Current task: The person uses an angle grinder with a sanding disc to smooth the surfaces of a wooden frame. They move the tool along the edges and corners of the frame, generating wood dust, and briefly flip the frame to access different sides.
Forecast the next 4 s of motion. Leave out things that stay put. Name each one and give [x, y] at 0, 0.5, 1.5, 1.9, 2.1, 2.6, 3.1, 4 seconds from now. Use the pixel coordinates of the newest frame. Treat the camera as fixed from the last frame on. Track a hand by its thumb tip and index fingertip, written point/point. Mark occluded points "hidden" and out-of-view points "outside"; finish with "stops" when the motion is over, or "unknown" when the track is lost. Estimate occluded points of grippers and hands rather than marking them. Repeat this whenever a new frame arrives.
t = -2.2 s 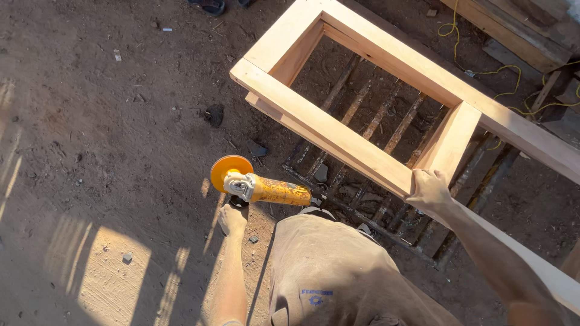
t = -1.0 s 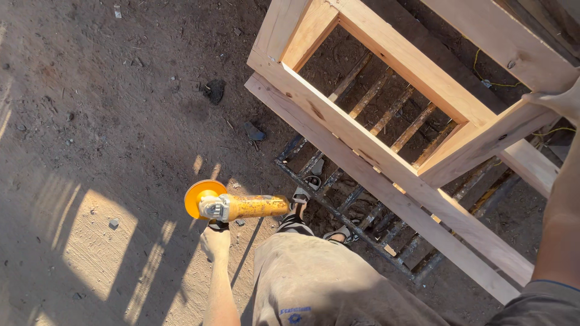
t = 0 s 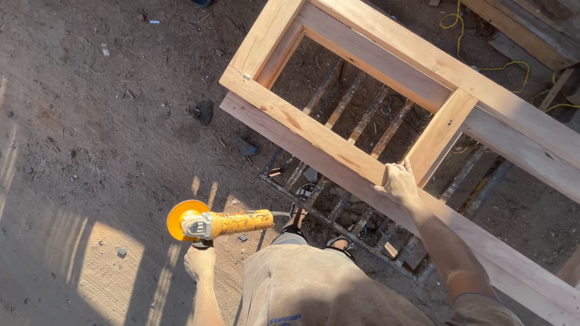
yellow angle grinder with sanding disc: [218, 224] [223, 227] [221, 222] [263, 197] [288, 197] [346, 228] [392, 282] [381, 241]
light wooden frame with middle crossbar: [440, 136] [440, 137] [425, 163] [422, 172] stops
left hand: [207, 241]/[202, 247] [214, 238]/[206, 245] [210, 230]/[204, 237] [247, 207]/[241, 210] [270, 202]/[263, 200] [327, 224]/[322, 217] [380, 278]/[368, 268] [363, 232]/[353, 226]
right hand: [372, 188]/[386, 171] [383, 164]/[418, 148] [404, 165]/[435, 173] [307, 215]/[314, 195] [318, 225]/[328, 218] [356, 274]/[371, 268] outside [383, 244]/[385, 242]

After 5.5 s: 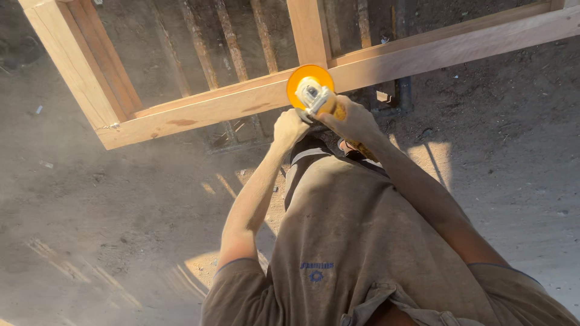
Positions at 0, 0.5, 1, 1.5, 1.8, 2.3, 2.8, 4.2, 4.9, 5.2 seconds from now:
yellow angle grinder with sanding disc: [328, 109] [353, 102] [403, 97] [316, 105] [282, 118] [326, 106] [328, 117] [353, 100] [354, 101] [420, 95]
left hand: [310, 117]/[302, 121] [334, 110]/[323, 113] [379, 100]/[379, 98] [294, 116]/[288, 115] [269, 130]/[263, 131] [306, 119]/[299, 115] [306, 118]/[301, 127] [330, 110]/[321, 107] [337, 108]/[324, 111] [394, 99]/[387, 98]
right hand: [322, 118]/[333, 102] [345, 110]/[363, 95] [401, 95]/[407, 93] [313, 109]/[317, 97] [276, 127]/[287, 107] [322, 115]/[329, 104] [320, 121]/[324, 109] [346, 106]/[355, 93] [349, 109]/[361, 96] [419, 97]/[425, 92]

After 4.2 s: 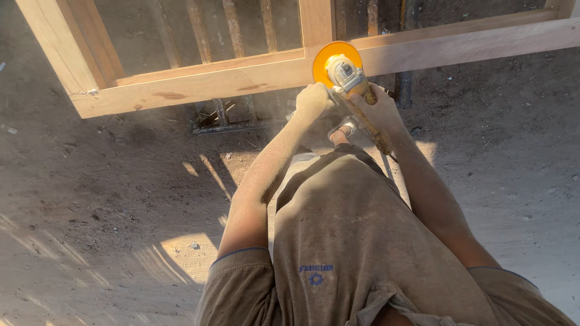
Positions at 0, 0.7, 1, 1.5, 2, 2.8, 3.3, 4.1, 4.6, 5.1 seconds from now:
yellow angle grinder with sanding disc: [356, 92] [358, 94] [423, 95] [391, 100] [275, 106] [531, 79] [515, 89] [389, 96] [562, 69] outside
left hand: [330, 101]/[321, 97] [339, 99]/[325, 101] [397, 96]/[389, 95] [365, 102]/[358, 103] [268, 121]/[259, 126] [502, 79]/[486, 79] [490, 85]/[479, 88] [367, 106]/[356, 109] [535, 69]/[516, 69] outside/[570, 58]
right hand: [350, 98]/[359, 86] [353, 101]/[365, 89] [422, 97]/[428, 92] [391, 103]/[396, 98] [274, 119]/[287, 100] [536, 81]/[531, 80] [521, 90]/[514, 88] [405, 108]/[410, 90] [577, 72]/[570, 68] outside

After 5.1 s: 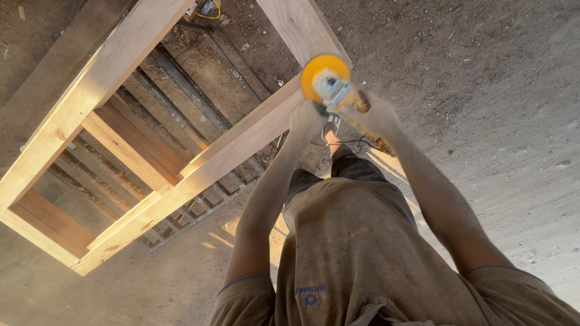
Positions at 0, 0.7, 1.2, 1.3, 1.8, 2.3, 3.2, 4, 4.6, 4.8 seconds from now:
yellow angle grinder with sanding disc: [347, 101] [358, 118] [359, 105] [356, 108] [321, 134] [345, 122] [267, 174] [348, 124] [315, 9] [329, 23]
left hand: [326, 114]/[323, 114] [338, 114]/[329, 118] [335, 115]/[327, 115] [334, 112]/[325, 112] [300, 141]/[296, 144] [325, 132]/[316, 129] [256, 184]/[255, 187] [324, 129]/[316, 127] [295, 34]/[285, 34] [307, 44]/[297, 44]
right hand: [340, 111]/[356, 96] [354, 120]/[368, 107] [356, 114]/[367, 103] [351, 113]/[364, 102] [315, 147]/[328, 134] [335, 135]/[354, 114] [260, 195]/[271, 164] [340, 132]/[355, 110] [310, 18]/outside [324, 28]/[338, 5]

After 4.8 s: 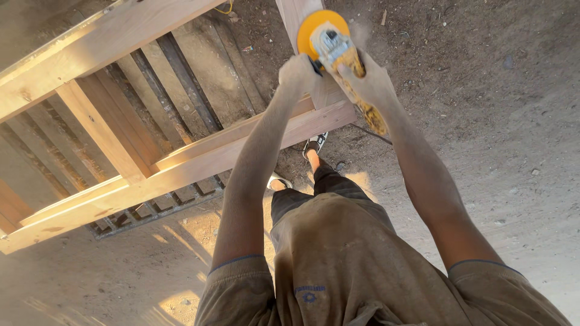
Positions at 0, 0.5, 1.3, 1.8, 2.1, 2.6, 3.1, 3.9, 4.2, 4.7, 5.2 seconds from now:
yellow angle grinder with sanding disc: [344, 62] [358, 143] [338, 100] [353, 130] [338, 64] [360, 135] [342, 96] [295, 12] [297, 7] [196, 20] outside
left hand: [319, 74]/[309, 71] [338, 151]/[331, 149] [316, 108]/[308, 112] [332, 136]/[319, 137] [311, 75]/[302, 71] [331, 136]/[325, 132] [315, 96]/[307, 94] [267, 26]/[262, 22] [272, 16]/[268, 15] [183, 38]/[176, 45] outside
right hand: [341, 67]/[356, 49] [355, 149]/[368, 128] [333, 108]/[349, 87] [348, 138]/[363, 118] [332, 73]/[349, 55] [355, 143]/[368, 130] [337, 102]/[350, 91] [285, 12]/outside [287, 7]/[307, 2] [175, 21]/[199, 3] outside

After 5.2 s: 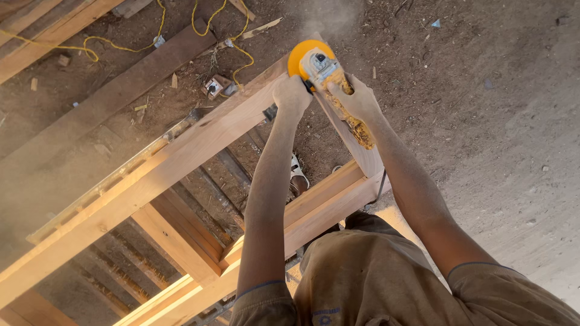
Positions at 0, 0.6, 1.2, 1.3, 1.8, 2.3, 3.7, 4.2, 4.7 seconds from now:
yellow angle grinder with sanding disc: [333, 83] [344, 87] [369, 122] [368, 124] [359, 119] [348, 116] [363, 147] [391, 187] [384, 157]
left hand: [308, 90]/[299, 86] [315, 88]/[309, 84] [340, 122]/[335, 119] [336, 122]/[331, 119] [327, 117]/[321, 115] [319, 118]/[313, 119] [333, 153]/[327, 153] [364, 194]/[357, 193] [353, 156]/[349, 156]
right hand: [329, 87]/[342, 73] [343, 91]/[355, 83] [369, 126]/[379, 120] [367, 126]/[377, 118] [358, 118]/[368, 109] [348, 120]/[358, 107] [364, 153]/[370, 139] [393, 196]/[400, 177] [389, 166]/[397, 145]

